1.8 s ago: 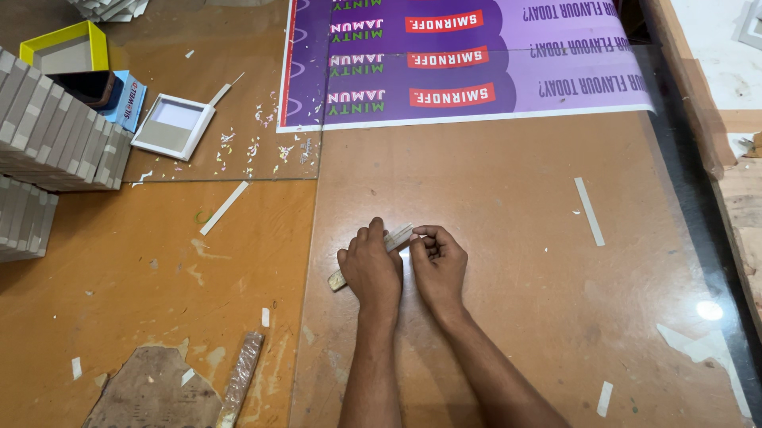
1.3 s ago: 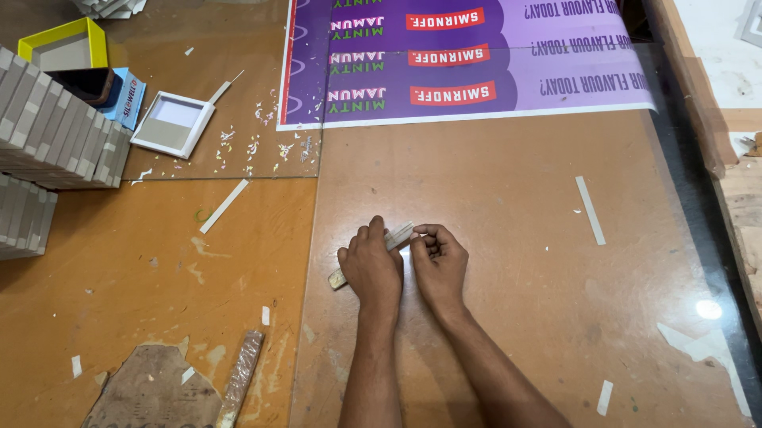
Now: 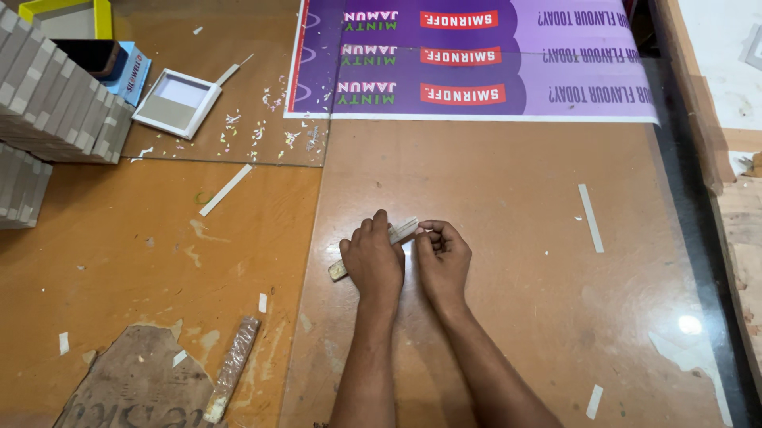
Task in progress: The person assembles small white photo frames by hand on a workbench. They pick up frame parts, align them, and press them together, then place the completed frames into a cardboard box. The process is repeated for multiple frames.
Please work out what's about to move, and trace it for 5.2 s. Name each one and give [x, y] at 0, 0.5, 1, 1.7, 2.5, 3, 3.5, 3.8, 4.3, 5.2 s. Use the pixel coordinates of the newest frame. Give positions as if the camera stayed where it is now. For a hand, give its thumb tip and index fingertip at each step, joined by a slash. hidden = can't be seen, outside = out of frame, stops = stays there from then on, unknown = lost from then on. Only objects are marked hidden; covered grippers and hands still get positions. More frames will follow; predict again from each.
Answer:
flat pale smoothing stick: [396, 233] [395, 232] [396, 232] [397, 231] [392, 223] [399, 235] [425, 375] outside [450, 346] [411, 385]
small white photo frame: hidden hidden hidden hidden [434, 194] [443, 271] [468, 353] [477, 372] [479, 382] [476, 386]
left hand: [388, 241]/[385, 219] [388, 241]/[383, 220] [389, 241]/[384, 217] [391, 243]/[385, 219] [389, 228]/[386, 220] [387, 241]/[396, 222] [424, 386]/[421, 372] outside/[394, 424] [445, 350]/[457, 331] [390, 394]/[410, 374]
right hand: [421, 230]/[419, 226] [418, 232]/[416, 226] [418, 232]/[417, 226] [418, 231]/[418, 225] [411, 241]/[422, 217] [421, 299]/[435, 272] [449, 395]/[463, 356] [446, 408]/[482, 360] outside/[472, 374] outside/[438, 389]

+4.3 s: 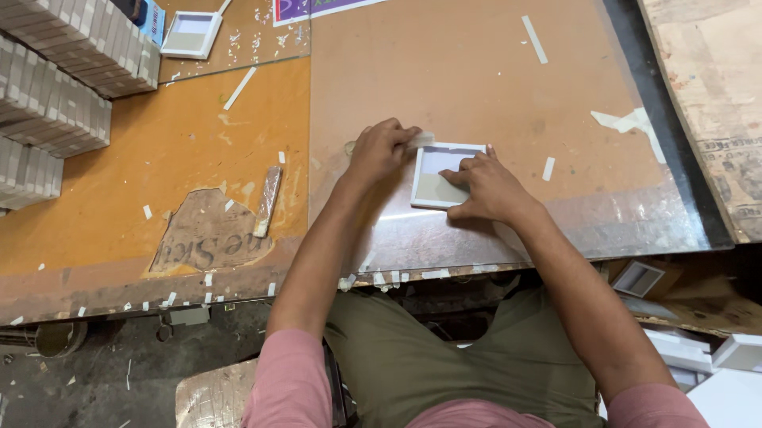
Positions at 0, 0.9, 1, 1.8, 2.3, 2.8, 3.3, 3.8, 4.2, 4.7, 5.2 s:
flat pale smoothing stick: [417, 140] [390, 169] [403, 154] [380, 188] [427, 137] [399, 198] [411, 160] [356, 157] [397, 201] [386, 190] [365, 232]
small white photo frame: [450, 177] [446, 177] [443, 177] [449, 174] [455, 182] [459, 180] [425, 208] [407, 204] [405, 200] [412, 210] [420, 209]
left hand: [413, 142]/[421, 128] [376, 179]/[387, 160] [387, 162]/[402, 143] [365, 194]/[378, 181] [419, 138]/[428, 126] [391, 205]/[396, 195] [398, 175]/[405, 152] [355, 174]/[358, 161] [394, 213]/[397, 188] [384, 208]/[392, 185] [378, 243]/[371, 226]
right hand: [455, 216]/[446, 176] [416, 221]/[419, 189] [422, 213]/[417, 199] [459, 209]/[455, 202] [437, 218]/[452, 214] [440, 220]/[455, 212] [457, 208]/[439, 223] [426, 236]/[420, 234] [408, 251]/[406, 219] [407, 247]/[403, 215] [428, 252]/[414, 221]

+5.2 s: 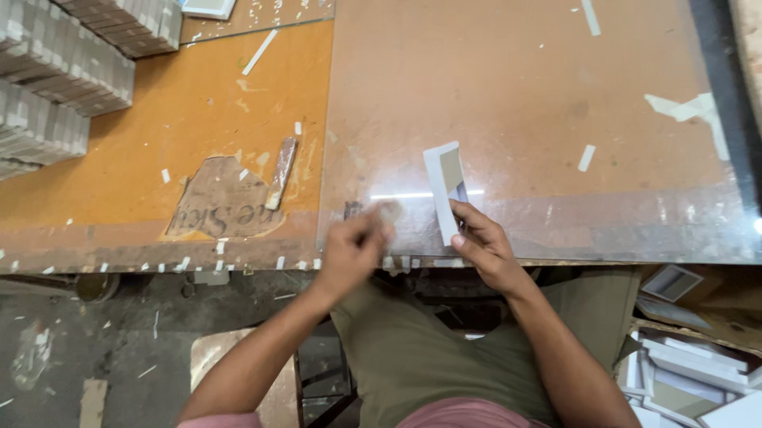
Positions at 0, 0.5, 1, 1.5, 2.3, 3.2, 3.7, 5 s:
flat pale smoothing stick: [386, 215] [409, 230] [423, 229] [359, 160] [403, 206] [384, 196] [389, 251] [312, 155]
small white photo frame: [448, 193] [446, 192] [429, 214] [427, 221] [421, 235] [399, 234] [385, 238] [389, 211]
left hand: [399, 227]/[393, 209] [429, 241]/[430, 221] [425, 233]/[407, 239] [360, 157]/[348, 177] [399, 225]/[408, 182] [379, 201]/[374, 183] [377, 253]/[376, 229] [307, 160]/[302, 150]
right hand: [453, 239]/[441, 205] [458, 240]/[438, 227] [426, 269]/[435, 242] [433, 259]/[450, 249] [414, 251]/[409, 214] [414, 195]/[396, 232] [401, 205]/[387, 235] [412, 211]/[403, 212]

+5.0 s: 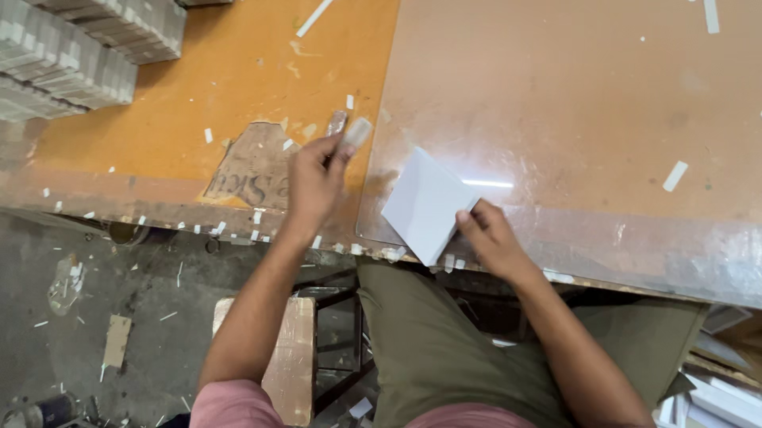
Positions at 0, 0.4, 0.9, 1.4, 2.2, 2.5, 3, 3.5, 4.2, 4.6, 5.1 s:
flat pale smoothing stick: [354, 137] [409, 155] [423, 239] [438, 189] [357, 175] stops
small white photo frame: [429, 206] [441, 195] [435, 192] [439, 194] [523, 182] [531, 192] [506, 192] [505, 186] [500, 163] [485, 180] [475, 181]
left hand: [351, 144]/[346, 132] [433, 148]/[436, 139] [418, 231]/[423, 232] [464, 206]/[473, 195] [465, 163]/[469, 141] [475, 165]/[485, 169] [472, 170]/[470, 178] [469, 171]/[467, 176] [458, 156]/[458, 164] [453, 144]/[462, 146] [439, 138]/[444, 153]
right hand: [454, 210]/[443, 208] [433, 251]/[492, 166] [437, 241]/[488, 169] [443, 251]/[498, 161] [597, 198]/[502, 193] [607, 197]/[507, 205] [596, 189]/[526, 202] [570, 179]/[546, 187] [507, 219]/[519, 174] [501, 225]/[502, 197] [495, 225]/[494, 201]

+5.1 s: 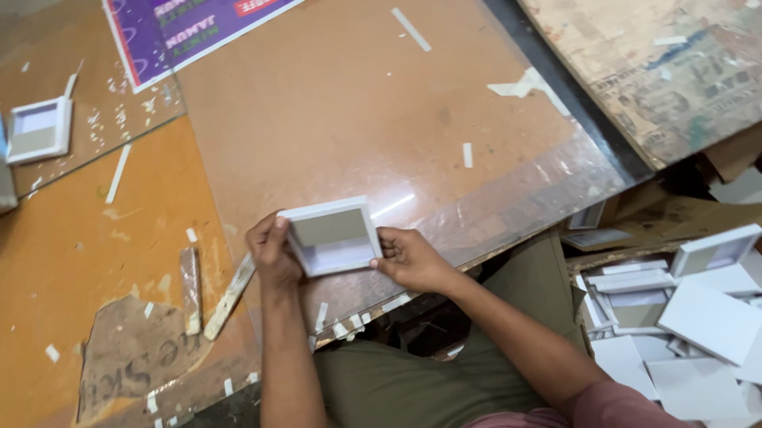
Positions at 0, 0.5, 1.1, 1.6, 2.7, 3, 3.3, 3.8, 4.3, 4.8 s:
flat pale smoothing stick: [232, 294] [232, 294] [225, 290] [223, 274] [314, 257] [230, 232] [319, 267] [266, 250] [286, 276] [244, 240]
small white photo frame: [332, 237] [620, 185] hidden hidden hidden hidden hidden hidden hidden hidden
small white photo frame: hidden [262, 144] [262, 144] [263, 228] [298, 240] [294, 239] [303, 229] [296, 256] [289, 241] [285, 269]
left hand: [279, 220]/[293, 228] [289, 210]/[300, 204] [237, 284]/[218, 276] [227, 296]/[211, 274] [290, 283]/[293, 249] [227, 249]/[216, 227] [316, 283]/[310, 256] [263, 274]/[263, 247] [284, 289]/[272, 267] [232, 256]/[226, 242]
right hand: [370, 262]/[358, 243] [599, 243]/[604, 232] [428, 278]/[425, 251] [255, 272]/[249, 215] [328, 264]/[311, 248] [328, 287]/[311, 265] [329, 276]/[308, 245] [323, 282]/[303, 260] [316, 305]/[303, 272] [306, 296]/[294, 259]

